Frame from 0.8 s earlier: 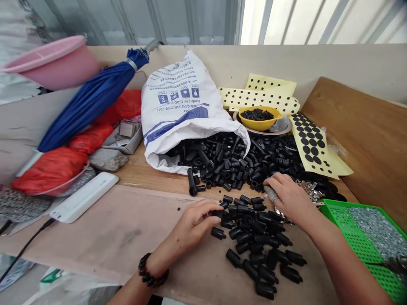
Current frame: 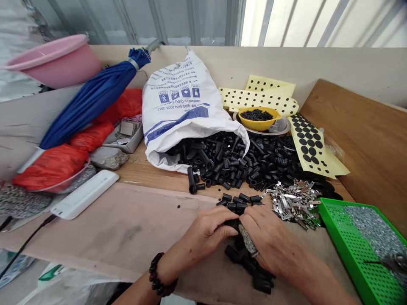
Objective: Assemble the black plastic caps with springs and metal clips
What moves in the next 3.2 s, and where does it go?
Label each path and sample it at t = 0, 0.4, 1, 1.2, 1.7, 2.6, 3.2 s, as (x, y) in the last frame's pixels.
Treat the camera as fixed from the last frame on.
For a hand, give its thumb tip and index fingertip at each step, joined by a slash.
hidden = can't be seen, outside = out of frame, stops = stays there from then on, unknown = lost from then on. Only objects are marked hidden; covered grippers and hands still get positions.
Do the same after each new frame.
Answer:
black plastic cap: (230, 223) (230, 225) (210, 212) (210, 215) (211, 220) stops
left hand: (236, 228)/(243, 222) (233, 232)/(240, 224) (212, 215)/(220, 212) (211, 216)/(218, 213) (187, 190)/(199, 188) (206, 187)/(206, 190) (236, 192)/(240, 188)
right hand: (255, 232)/(243, 236) (252, 239)/(242, 239) (271, 191)/(260, 184) (283, 191)/(270, 185) (269, 189)/(265, 189) (270, 185)/(266, 186) (270, 188)/(263, 177)

